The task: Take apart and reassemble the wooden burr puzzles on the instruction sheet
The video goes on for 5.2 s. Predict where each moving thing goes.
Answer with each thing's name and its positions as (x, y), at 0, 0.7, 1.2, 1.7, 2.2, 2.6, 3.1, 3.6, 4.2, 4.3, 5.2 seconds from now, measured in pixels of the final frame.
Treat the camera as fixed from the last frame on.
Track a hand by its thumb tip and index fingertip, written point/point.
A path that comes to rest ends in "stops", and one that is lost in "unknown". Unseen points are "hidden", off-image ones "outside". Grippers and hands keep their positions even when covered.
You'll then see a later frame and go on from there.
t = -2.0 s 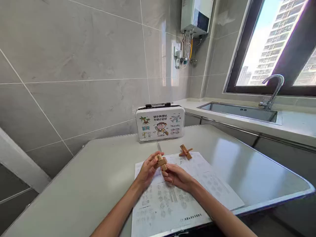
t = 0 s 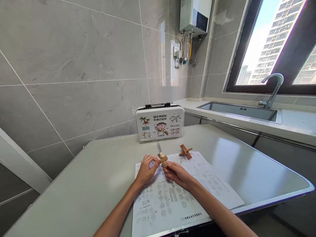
light wooden burr puzzle: (162, 160) (159, 162) (158, 163) (159, 167) (159, 168) (158, 165) (157, 168) (148, 163) (142, 163) stops
light notched wooden piece: hidden hidden hidden (146, 163) (156, 164) hidden hidden hidden hidden hidden hidden
left hand: (159, 160)/(161, 164) (160, 160)/(159, 165) (159, 163)/(155, 168) (152, 158)/(149, 156) (153, 155)/(159, 159) (162, 171)/(161, 158) (160, 173)/(162, 161) (149, 163)/(150, 158) (152, 160)/(150, 152) (155, 161)/(155, 154) (163, 169)/(168, 166)
right hand: (166, 161)/(166, 168) (164, 166)/(167, 169) (169, 167)/(173, 169) (168, 168)/(172, 170) (163, 171)/(167, 170) (163, 172)/(165, 170) (164, 171)/(162, 168) (166, 170)/(164, 169) (168, 167)/(166, 162) (169, 166)/(168, 158) (179, 159)/(182, 146)

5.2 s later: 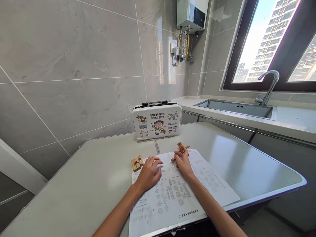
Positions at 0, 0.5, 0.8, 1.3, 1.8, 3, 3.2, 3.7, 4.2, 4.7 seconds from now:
brown wooden cross puzzle: (182, 149) (178, 147) (175, 149) (162, 159) (160, 162) stops
left hand: (160, 168)/(165, 165) (160, 168)/(164, 166) (159, 165)/(161, 163) (163, 165)/(158, 153) (165, 170)/(160, 154) (167, 173)/(160, 154) (166, 172)/(161, 154) (166, 172)/(160, 154) (167, 172)/(160, 154) (168, 174)/(161, 156)
right hand: (176, 157)/(179, 145) (175, 155)/(177, 148) (174, 150)/(174, 152) (167, 154)/(167, 162) (166, 156)/(167, 164) (164, 159)/(164, 161) stops

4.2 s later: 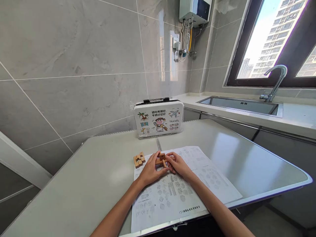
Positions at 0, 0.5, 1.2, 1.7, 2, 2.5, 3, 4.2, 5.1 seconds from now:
brown wooden cross puzzle: (161, 161) (161, 159) (157, 154) (155, 154) (156, 154) (161, 156) stops
left hand: (168, 169)/(161, 151) (169, 171)/(162, 152) (150, 150)/(161, 154) (148, 148)/(159, 154) (150, 149)/(158, 154) (159, 157)/(165, 156) (160, 159)/(165, 155) (161, 156)/(166, 157) (163, 158)/(165, 158)
right hand: (165, 156)/(166, 157) (166, 155)/(166, 156) (169, 155)/(170, 156) (169, 158)/(169, 159) (169, 156)/(169, 153) (162, 164)/(159, 154) (163, 163)/(160, 154) (165, 160)/(162, 158) (164, 162)/(162, 160)

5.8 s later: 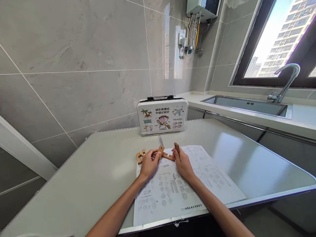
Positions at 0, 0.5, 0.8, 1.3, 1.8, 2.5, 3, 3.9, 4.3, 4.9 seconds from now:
light wooden burr puzzle: (141, 157) (141, 157) (141, 157) (141, 157) (141, 157) (141, 157) (141, 157) (141, 157) (138, 158) (134, 159)
brown wooden cross puzzle: (160, 153) (169, 163) (170, 168) (170, 167) (169, 167) (170, 166) (169, 164) (159, 156) (157, 156) (156, 157)
flat brown slotted wooden piece: (168, 157) (168, 157) (168, 157) (168, 159) (166, 161) (165, 161) (167, 162) (159, 157) hidden hidden
flat brown slotted wooden piece: (177, 147) (179, 146) (176, 149) (172, 151) (170, 150) (169, 156) (168, 157) (158, 152) hidden hidden
left hand: (159, 152)/(160, 152) (167, 161)/(169, 161) (170, 166)/(170, 169) (168, 164)/(167, 160) (167, 163)/(166, 156) (168, 164)/(166, 156) (170, 166)/(169, 156) (164, 160)/(158, 155) (160, 157)/(159, 152) (159, 156)/(157, 151)
right hand: (175, 150)/(171, 153) (178, 148)/(175, 151) (175, 150)/(174, 154) (173, 154)/(171, 156) (172, 153)/(169, 152) (171, 155)/(169, 156) (172, 155)/(169, 154) (172, 156)/(170, 152) stops

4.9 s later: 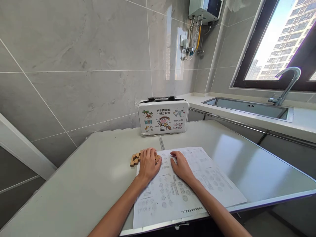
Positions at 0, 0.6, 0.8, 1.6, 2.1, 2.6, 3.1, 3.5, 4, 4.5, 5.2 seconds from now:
light wooden burr puzzle: (135, 159) (135, 159) (135, 159) (135, 159) (135, 159) (137, 157) (139, 155) (136, 154) (173, 160) (173, 156) (167, 152)
brown wooden cross puzzle: (156, 157) (156, 157) (154, 160) (148, 158) stops
left hand: (160, 157)/(158, 152) (159, 155)/(158, 151) (154, 150)/(152, 146) (128, 150)/(128, 150) (130, 153)/(133, 152) (142, 164)/(139, 150) (144, 159)/(142, 150) (144, 160)/(139, 153) (182, 168)/(177, 151) (173, 162)/(170, 149) (173, 157)/(168, 147)
right hand: (173, 159)/(170, 155) (173, 159)/(170, 156) (173, 159)/(170, 156) (172, 159)/(168, 157) (172, 159)/(169, 157) (172, 160)/(169, 157) (172, 159)/(169, 157) (171, 160)/(169, 157) (171, 151)/(166, 154) (171, 152)/(166, 153) (175, 148)/(175, 155)

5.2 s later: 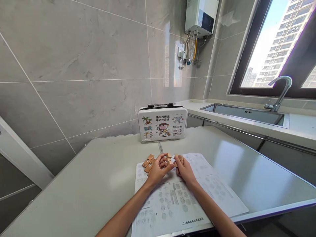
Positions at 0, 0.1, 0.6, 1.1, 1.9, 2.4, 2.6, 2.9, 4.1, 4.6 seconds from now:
light notched wooden piece: (175, 160) (175, 157) (175, 166) (176, 163) (175, 157) (174, 157) (174, 156) (175, 157) (170, 156) (169, 156)
right hand: (175, 155)/(176, 162) (173, 158)/(176, 165) (172, 165)/(174, 167) (173, 161)/(175, 164) (173, 159)/(173, 158) (174, 158)/(173, 157) (176, 157)/(175, 157) (176, 156)/(175, 157) (176, 156)/(174, 158) (174, 158)/(173, 159)

